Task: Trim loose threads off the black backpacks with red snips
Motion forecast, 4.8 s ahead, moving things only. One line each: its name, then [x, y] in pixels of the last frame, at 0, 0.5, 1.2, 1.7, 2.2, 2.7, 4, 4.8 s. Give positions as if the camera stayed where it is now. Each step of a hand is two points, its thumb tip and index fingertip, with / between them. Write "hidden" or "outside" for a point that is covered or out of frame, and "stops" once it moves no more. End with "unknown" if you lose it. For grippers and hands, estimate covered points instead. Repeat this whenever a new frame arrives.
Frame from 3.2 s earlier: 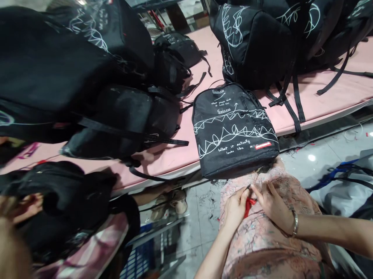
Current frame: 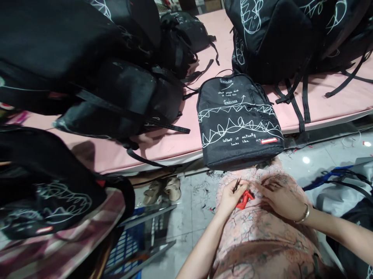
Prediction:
thread snips with red handle loop: [240, 192] [244, 193] [245, 193] [245, 197] [247, 202] [247, 205] [248, 194] [257, 176]
left hand: [247, 186]/[247, 185] [253, 188]/[254, 186] [254, 193]/[255, 194] [253, 193]/[250, 195] [258, 199]/[255, 203] [259, 202]/[256, 208] [258, 189]/[256, 182] [259, 188]/[269, 182]
right hand: [264, 202]/[255, 183] [263, 195]/[255, 188] [262, 198]/[255, 193] [267, 199]/[255, 195] [271, 203]/[259, 203] [271, 205]/[261, 206] [276, 179]/[272, 183] [258, 199]/[256, 190]

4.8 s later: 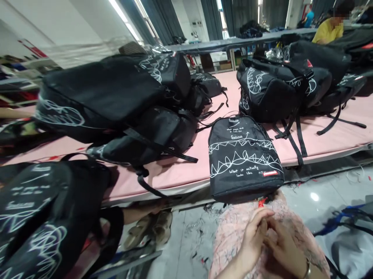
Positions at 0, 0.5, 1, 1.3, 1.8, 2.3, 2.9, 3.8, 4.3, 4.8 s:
black backpack with white Success doodle print: [245, 157] [241, 158] [241, 172] [241, 172] [242, 172] [242, 172] [240, 173] [239, 172] [239, 172] [242, 171]
thread snips with red handle loop: [262, 208] [283, 213] [304, 218] [307, 215] [304, 213] [305, 213] [307, 221] [297, 214] [299, 212] [301, 196]
left hand: [264, 221]/[273, 215] [255, 195]/[254, 178] [262, 208]/[256, 206] [283, 192]/[279, 194] [284, 191]/[281, 192] [285, 192]/[281, 193] [281, 181]/[284, 177] [287, 189]/[285, 191] [288, 181]/[285, 183] [265, 186]/[261, 192]

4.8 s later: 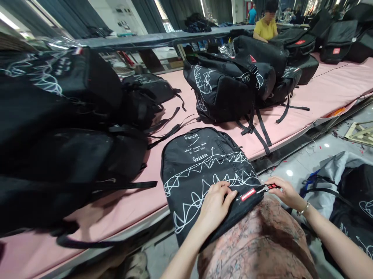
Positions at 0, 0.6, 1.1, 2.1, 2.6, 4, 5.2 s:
thread snips with red handle loop: [270, 188] [266, 186] [265, 185] [252, 194] [262, 206] [280, 187] [271, 184]
left hand: [234, 192]/[232, 199] [233, 197]/[234, 201] [235, 198]/[236, 203] [236, 198]/[237, 205] [234, 197]/[236, 205] [231, 224]/[236, 209] [231, 223]/[237, 210]
right hand: [269, 190]/[265, 186] [266, 186]/[262, 184] [265, 187]/[260, 184] [255, 195]/[253, 192] [262, 212]/[259, 206] [268, 184]/[270, 185] [260, 187]/[262, 184]

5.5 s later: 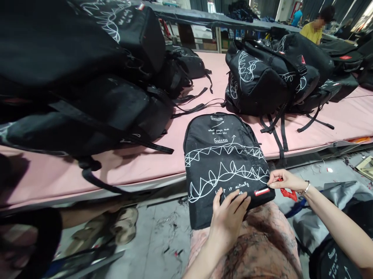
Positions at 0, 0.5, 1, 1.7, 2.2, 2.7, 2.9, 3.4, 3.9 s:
black backpack with white Success doodle print: [228, 167] [227, 167] [217, 175] [221, 171] [247, 169] [242, 168] [243, 166] stops
thread snips with red handle loop: [282, 186] [278, 188] [277, 182] [293, 183] [285, 187] [273, 193] [252, 194] [227, 197] [222, 200]
left hand: [244, 210]/[251, 200] [244, 210]/[250, 200] [228, 219]/[238, 210] [188, 197]/[189, 184] [232, 232]/[238, 232] [208, 213]/[204, 205] [214, 213]/[209, 201] [207, 214]/[207, 206] [209, 214]/[208, 204]
right hand: [271, 188]/[271, 186] [265, 189]/[268, 188] [267, 177]/[267, 176] [296, 178]/[290, 175] unknown

